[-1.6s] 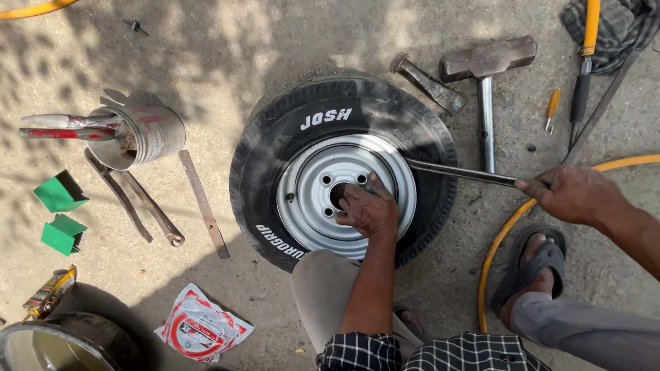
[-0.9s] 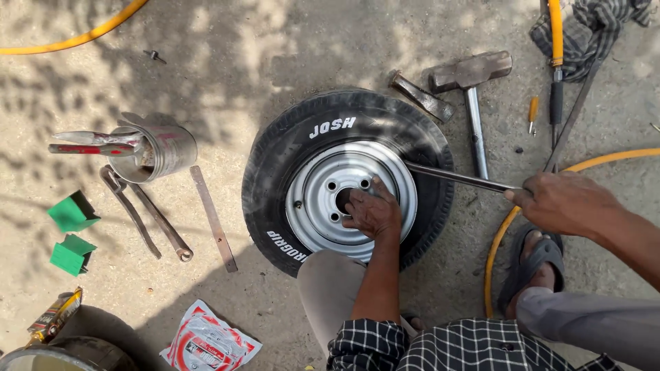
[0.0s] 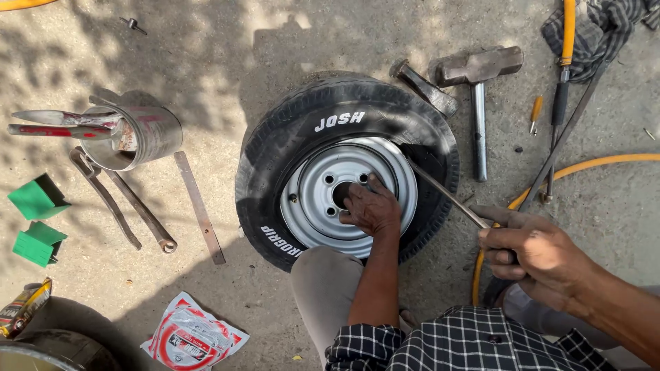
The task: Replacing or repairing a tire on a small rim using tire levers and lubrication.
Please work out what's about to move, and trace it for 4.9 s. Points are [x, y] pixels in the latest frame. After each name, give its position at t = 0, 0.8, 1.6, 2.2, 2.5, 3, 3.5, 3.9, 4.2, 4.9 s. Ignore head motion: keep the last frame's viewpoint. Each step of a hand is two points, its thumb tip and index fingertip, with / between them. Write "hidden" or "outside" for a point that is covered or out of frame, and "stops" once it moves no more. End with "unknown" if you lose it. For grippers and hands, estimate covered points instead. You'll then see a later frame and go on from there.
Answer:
black tire on silver rim: [348, 180] [369, 186] [364, 194] [355, 186] [353, 181] [354, 178] [357, 181] [360, 178] [361, 179] [354, 178]
long chrome tire lever: [464, 209] [398, 235] [476, 251] [505, 206] [492, 203] [487, 220] [495, 238] [465, 243] [440, 252] [380, 247]
left hand: [373, 174]/[362, 188] [383, 202]/[378, 206] [399, 207]/[371, 198] [403, 204]/[357, 182] [400, 203]/[355, 183] [405, 194]/[358, 173] [401, 195]/[356, 176] [405, 194]/[358, 175] [407, 194]/[360, 174] [391, 184]/[357, 174]
right hand: [486, 236]/[479, 214] [377, 285]/[394, 247] [494, 286]/[497, 261] [540, 218]/[551, 227] [523, 218]/[534, 229] [516, 229]/[527, 237] [528, 250]/[520, 259] [475, 260]/[470, 259] [426, 274]/[428, 260] [353, 255]/[363, 242]

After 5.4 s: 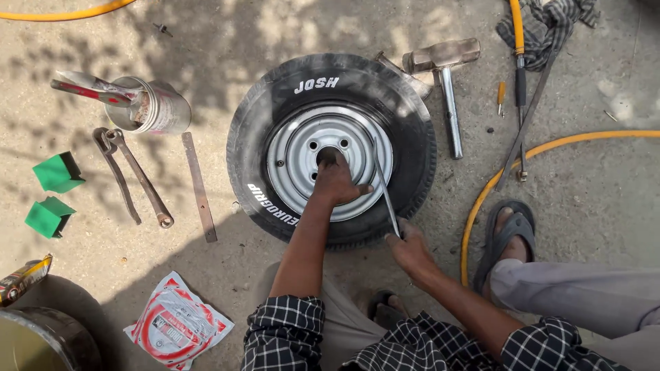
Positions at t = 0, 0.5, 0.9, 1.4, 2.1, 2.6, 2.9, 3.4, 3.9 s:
black tire on silver rim: [331, 156] [331, 155] [314, 167] [311, 158] [315, 158] [318, 160] stops
long chrome tire lever: [388, 204] [436, 180] [446, 158] [432, 167] [429, 151] [438, 161] [418, 163] [358, 182] [399, 178]
left hand: [367, 182]/[333, 149] [367, 182]/[330, 153] [361, 166]/[315, 156] [356, 151]/[316, 156] [357, 158]/[319, 163] [358, 153]/[327, 162] [357, 154]/[328, 163] [346, 153]/[334, 164] [339, 162]/[329, 168]
right hand: [385, 234]/[389, 222] [414, 204]/[415, 207] [467, 174]/[477, 179] [448, 169]/[461, 184] [437, 164]/[459, 178] [472, 162]/[475, 173] [435, 169]/[432, 176] [345, 210]/[359, 182] [425, 227]/[415, 213]

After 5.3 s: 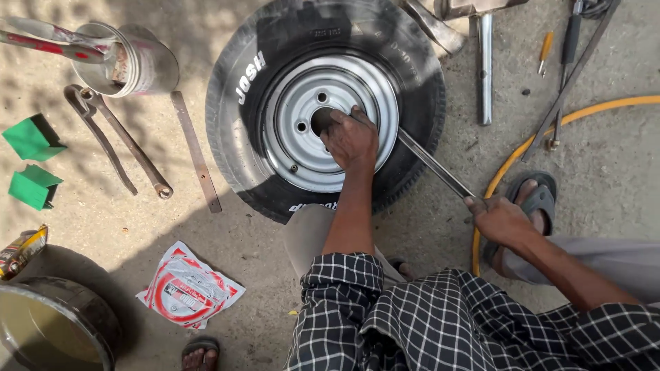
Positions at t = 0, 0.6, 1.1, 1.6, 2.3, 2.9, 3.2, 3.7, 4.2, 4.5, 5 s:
black tire on silver rim: [327, 113] [335, 112] [339, 106] [334, 114] [343, 104] [362, 102] [358, 103] [358, 103] [331, 106] [326, 103] [336, 116]
long chrome tire lever: [454, 183] [465, 193] [357, 166] [503, 88] [486, 157] [528, 135] [525, 136] [517, 139] [484, 70] [451, 57] [373, 67]
left hand: [358, 112]/[345, 122] [364, 105]/[349, 113] [364, 106]/[352, 116] [360, 106]/[351, 116] [391, 136]/[340, 100] [420, 143]/[351, 99] [514, 150]/[511, 115] [483, 140]/[475, 129] [255, 98]/[196, 78] [246, 93]/[187, 73] [244, 108]/[191, 87]
right hand: [468, 203]/[489, 235] [484, 189]/[476, 177] [284, 205]/[299, 210] outside/[557, 31] [598, 145]/[566, 145] [649, 118]/[599, 132] [641, 122]/[598, 135] [639, 123]/[585, 136] [479, 43]/[465, 62] [430, 35]/[430, 46] [340, 5]/[354, 37]

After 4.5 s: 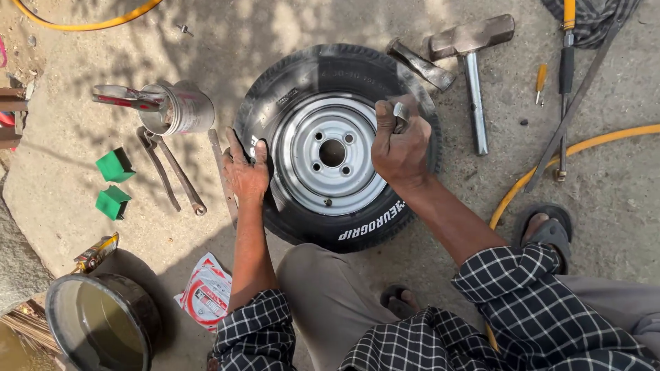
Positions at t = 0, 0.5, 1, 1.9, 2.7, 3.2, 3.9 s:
black tire on silver rim: [335, 149] [342, 160] [333, 166] [329, 169] [329, 169] [329, 169] [342, 168]
long chrome tire lever: [398, 118] [328, 131] [451, 215] [456, 264] [448, 267] [448, 275] [438, 265]
left hand: [266, 143]/[225, 130] [265, 154]/[228, 139] [279, 162]/[235, 146] [441, 254]/[437, 244] [442, 255]/[431, 250] [447, 263]/[429, 255] [389, 235]/[389, 207]
right hand: [377, 104]/[383, 110] [318, 85]/[334, 104] [496, 196]/[485, 200] [481, 299]/[478, 273] [470, 309]/[471, 286] [465, 313]/[467, 292] [458, 304]/[460, 281]

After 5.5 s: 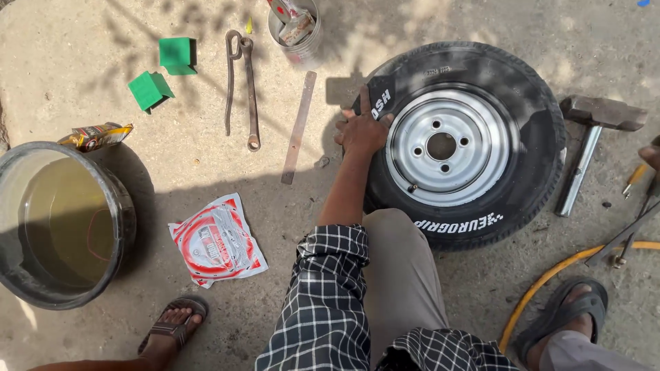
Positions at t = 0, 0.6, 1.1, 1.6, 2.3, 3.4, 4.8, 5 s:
black tire on silver rim: [454, 145] [450, 136] [441, 143] [425, 126] [436, 144] [371, 125] [415, 134] [415, 134]
yellow Omni adhesive tube: [97, 136] [97, 136] [97, 136] [97, 136] [97, 136] [97, 150] [493, 250] [485, 261]
left hand: [390, 114]/[360, 84] [378, 121]/[340, 91] [381, 164]/[330, 120] [382, 172]/[318, 157] [376, 178]/[322, 161] [129, 152]/[93, 151] [474, 261]/[453, 228] [476, 273]/[448, 242]

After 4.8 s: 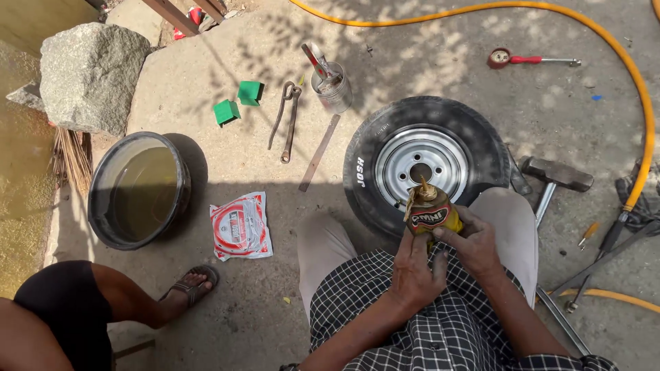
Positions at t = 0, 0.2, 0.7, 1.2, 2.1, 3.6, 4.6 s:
black tire on silver rim: [426, 170] [426, 170] [435, 166] [430, 153] [429, 155] [417, 152] [419, 154]
yellow Omni adhesive tube: [431, 213] [429, 217] [450, 200] [419, 176] [415, 178] [385, 153] [378, 158]
left hand: [442, 254]/[431, 228] [440, 261]/[425, 234] [375, 180]/[348, 180] [375, 173]/[348, 173] [371, 174]/[344, 175] stops
right hand: [437, 233]/[440, 208] [439, 235]/[440, 213] [463, 216]/[470, 193] [436, 205]/[439, 187] [426, 201]/[435, 189] [399, 173]/[396, 161] [393, 174]/[384, 169]

